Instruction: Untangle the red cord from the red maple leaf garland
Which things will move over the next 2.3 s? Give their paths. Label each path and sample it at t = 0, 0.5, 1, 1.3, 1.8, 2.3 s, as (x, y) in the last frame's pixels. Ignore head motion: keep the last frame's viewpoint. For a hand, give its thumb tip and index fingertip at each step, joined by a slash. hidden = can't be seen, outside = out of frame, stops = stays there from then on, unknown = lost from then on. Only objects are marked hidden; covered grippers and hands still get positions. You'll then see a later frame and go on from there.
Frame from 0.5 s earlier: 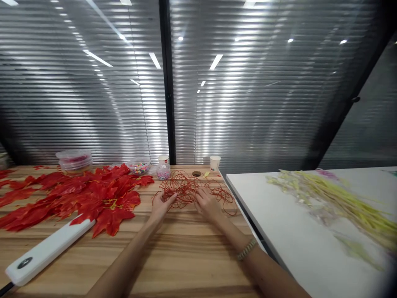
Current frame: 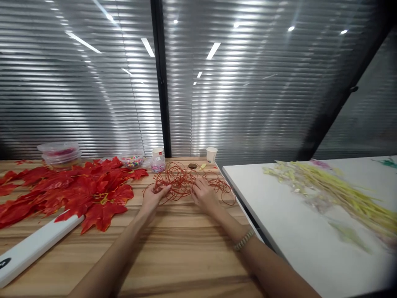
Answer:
left hand: (173, 187)/(169, 184) (172, 185)/(169, 183) (179, 192)/(175, 192) (178, 192)/(175, 191) (179, 193)/(175, 192) (174, 188)/(172, 187)

